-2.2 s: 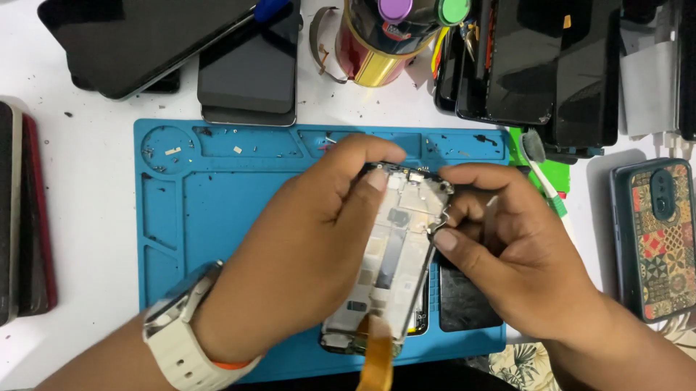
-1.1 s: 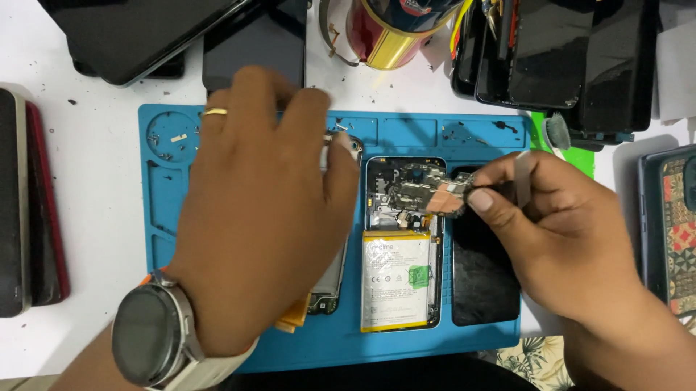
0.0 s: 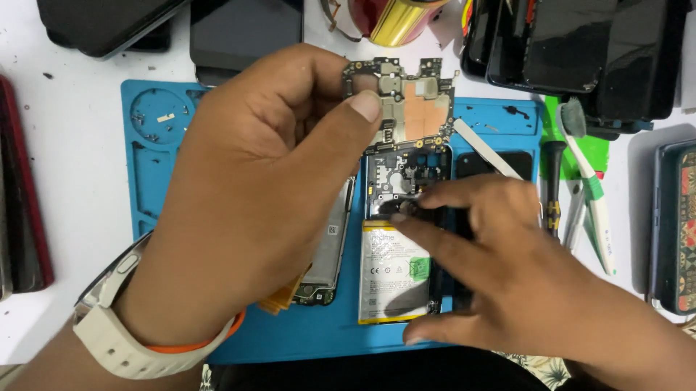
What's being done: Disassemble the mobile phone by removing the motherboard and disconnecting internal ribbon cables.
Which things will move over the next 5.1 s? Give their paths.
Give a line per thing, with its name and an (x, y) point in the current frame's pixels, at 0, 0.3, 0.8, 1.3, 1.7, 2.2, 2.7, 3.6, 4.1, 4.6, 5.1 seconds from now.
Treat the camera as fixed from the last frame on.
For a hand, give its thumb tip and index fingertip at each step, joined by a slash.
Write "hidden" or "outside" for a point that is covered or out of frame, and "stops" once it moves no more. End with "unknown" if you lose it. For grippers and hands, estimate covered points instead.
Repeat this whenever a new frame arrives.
motherboard with copper patch: (400, 104) (406, 112) (397, 100) (393, 103) (397, 107) (397, 122) (401, 121) (455, 170) (447, 190) (451, 177) (484, 203)
white battery with yellow edges: (395, 272) (395, 272) (498, 245) (498, 246) (483, 244) (482, 256) stops
large square camera module: hidden hidden (379, 265) (379, 265) (379, 265) (400, 268) (424, 271) (466, 215) (512, 312) (504, 286) (498, 270)
left hand: (367, 93)/(382, 115) (372, 103)/(383, 128) (360, 90)/(368, 114) (360, 93)/(375, 114) (365, 100)/(374, 127) (366, 112)/(355, 150) (371, 106)/(366, 149) (449, 221)/(453, 228) (437, 246)/(429, 241) (435, 223)/(442, 226) (467, 253)/(473, 246)
right hand: (404, 343)/(401, 217) (393, 325)/(404, 211) (497, 262)/(515, 213) (519, 222)/(512, 205) (481, 209)/(500, 178) (387, 272)/(373, 250) (436, 280)/(440, 271) (475, 235)/(470, 212) (544, 317)/(523, 314) (677, 321)/(608, 363) (512, 299)/(515, 248)

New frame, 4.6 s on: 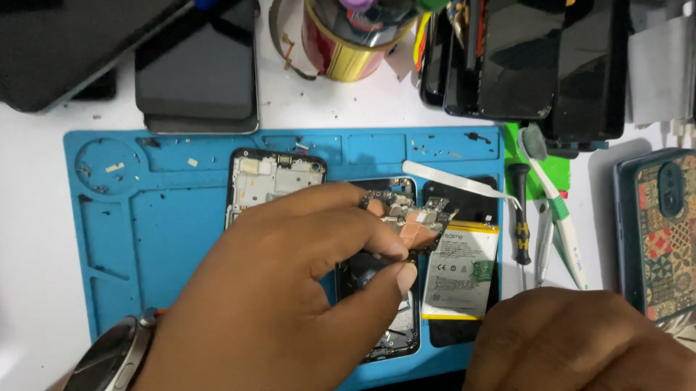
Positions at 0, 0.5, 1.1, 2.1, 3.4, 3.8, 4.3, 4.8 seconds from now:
motherboard with copper patch: (410, 222) (443, 250) (426, 259) (425, 269) (424, 269) (445, 264) (448, 271) (425, 261)
large square camera module: (461, 348) (461, 319) (491, 272) (483, 261) (425, 259) (430, 267) (432, 272) (395, 231)
left hand: (396, 272)/(404, 272) (425, 310)/(436, 292) (409, 286)/(438, 245) (387, 254)/(399, 255) (409, 270)/(399, 286) (407, 278)/(401, 270) (411, 277)/(400, 272) (375, 238)/(369, 258)
right hand: outside (481, 341)/(480, 291) (489, 279)/(516, 269) (476, 278)/(490, 232) (442, 281)/(448, 256) (447, 278)/(470, 242) (445, 280)/(470, 243) (470, 268)/(492, 222)

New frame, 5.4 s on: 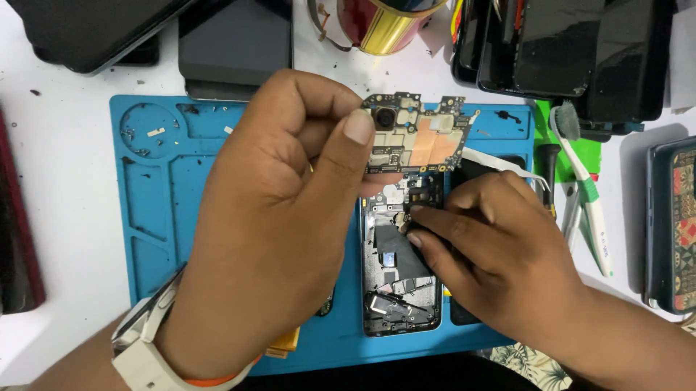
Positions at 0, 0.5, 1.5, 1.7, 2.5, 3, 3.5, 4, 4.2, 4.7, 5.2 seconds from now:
motherboard with copper patch: (418, 135) (418, 172) (439, 218) (439, 217) (427, 189) (426, 189) (427, 194) (426, 190) (388, 142) (392, 139) (410, 166)
large square camera module: (384, 117) (400, 139) hidden hidden (448, 156) (446, 154) (448, 162) (447, 158) (401, 100) (409, 105) (432, 135)
small black camera module with flex connector: (403, 222) (407, 228) (508, 191) (509, 193) (497, 216) (457, 224) (453, 224) (455, 223) hidden hidden hidden
left hand: (360, 117)/(369, 127) (370, 127)/(388, 144) (378, 223)/(425, 239) (383, 222)/(428, 246) (431, 195)/(410, 195) (437, 221)/(404, 204) (435, 226)/(410, 191) (430, 210)/(412, 179) (398, 160)/(392, 134) (396, 158)/(397, 137) (405, 173)/(378, 184)
right hand: (415, 237)/(416, 212) (424, 233)/(439, 222) (515, 203)/(534, 195) (511, 207)/(535, 205) (504, 244)/(518, 225) (483, 253)/(479, 238) (473, 266)/(464, 239) (488, 253)/(480, 232) (460, 260)/(452, 243) (417, 245)/(401, 218) (413, 240)/(410, 227)

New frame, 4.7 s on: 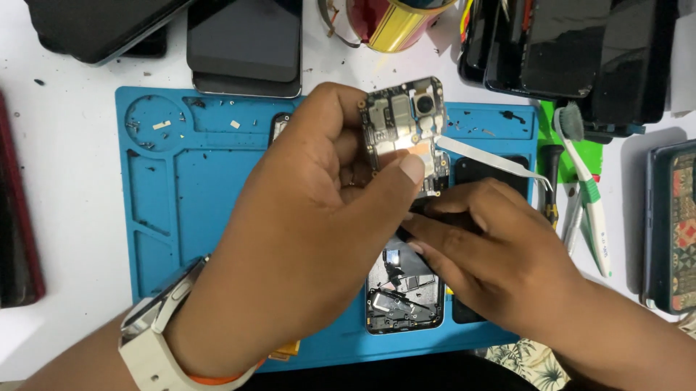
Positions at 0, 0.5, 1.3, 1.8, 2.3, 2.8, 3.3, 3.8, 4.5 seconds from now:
motherboard with copper patch: (406, 137) (422, 164) (436, 175) (452, 198) (419, 148) (406, 134) stops
large square camera module: (424, 103) (445, 134) (457, 147) (475, 173) (438, 113) (423, 100) stops
left hand: (411, 156)/(410, 136) (417, 171)/(390, 181) (438, 186)/(401, 198) (450, 209)/(424, 215) (413, 152)/(415, 151) (408, 147)/(400, 137) (404, 149)/(398, 136) (405, 147)/(406, 123) (409, 148)/(406, 128)
right hand: (424, 244)/(409, 217) (420, 239)/(417, 225) (508, 241)/(500, 214) (491, 260)/(508, 229) (463, 255)/(464, 225) (416, 287)/(404, 277) (437, 251)/(436, 239) (492, 212)/(507, 198) (463, 206)/(473, 208)

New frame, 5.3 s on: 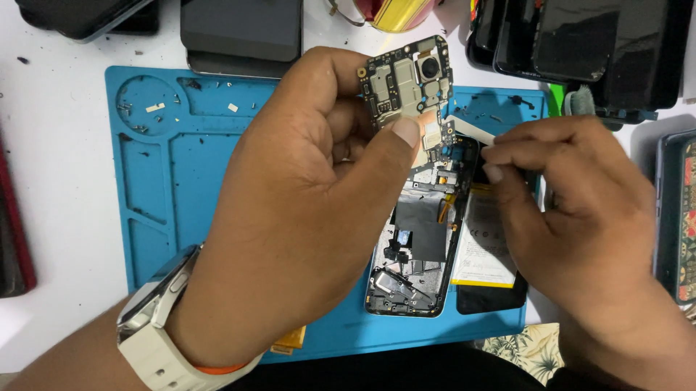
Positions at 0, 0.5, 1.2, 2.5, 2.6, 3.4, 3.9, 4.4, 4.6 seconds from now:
motherboard with copper patch: (410, 104) (410, 108) (440, 159) (460, 237) (457, 240) stops
large square camera module: (430, 67) (429, 72) (453, 122) hidden hidden hidden hidden hidden hidden
tiny camera module: hidden hidden hidden (465, 213) (460, 218) (451, 229) (451, 223) stops
left hand: (413, 123)/(410, 102) (411, 129)/(406, 110) (416, 135)/(423, 162) (442, 206)/(448, 254) (439, 213)/(452, 254) (441, 232)/(415, 262) (440, 229)/(429, 263) (444, 230)/(426, 263) (442, 229)/(420, 263)
right hand: (500, 157)/(495, 158) (457, 169)/(449, 157) (501, 206)/(500, 199) (479, 227)/(490, 197) (473, 235)/(479, 201) (463, 242)/(466, 209) (464, 227)/(462, 211) stops

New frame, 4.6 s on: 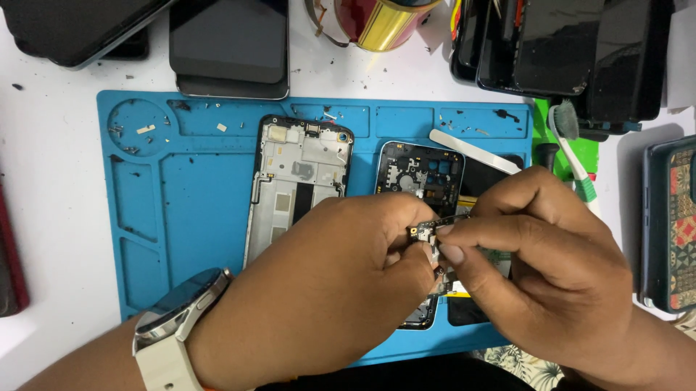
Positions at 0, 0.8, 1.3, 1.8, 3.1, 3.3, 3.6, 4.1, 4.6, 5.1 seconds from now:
motherboard with copper patch: (440, 257) (439, 259) (439, 227) (439, 225) (447, 240) (447, 241) (444, 245) (446, 242) (444, 243) (445, 236)
large square camera module: hidden hidden (453, 204) (454, 193) (465, 210) (465, 211) (465, 216) (464, 219) (464, 221) (465, 210)
tiny camera module: (438, 239) (435, 239) (434, 209) (435, 198) (444, 223) (444, 224) (444, 223) (445, 223) (443, 225) (445, 214)
left hand: (428, 247)/(405, 281) (419, 247)/(384, 270) (413, 215)/(377, 250) (413, 210)/(435, 194) (438, 245)/(439, 266) (438, 245)/(435, 269) (430, 250)/(434, 270) (431, 250)/(457, 253) (428, 251)/(457, 242) (437, 239)/(457, 244)
right hand: (452, 241)/(448, 228) (448, 250)/(447, 230) (442, 282)/(444, 250) (525, 232)/(532, 215) (462, 242)/(458, 222) (464, 247)/(457, 226) (462, 254)/(460, 230) (465, 254)/(458, 240) (464, 258)/(457, 243) (469, 252)/(464, 234)

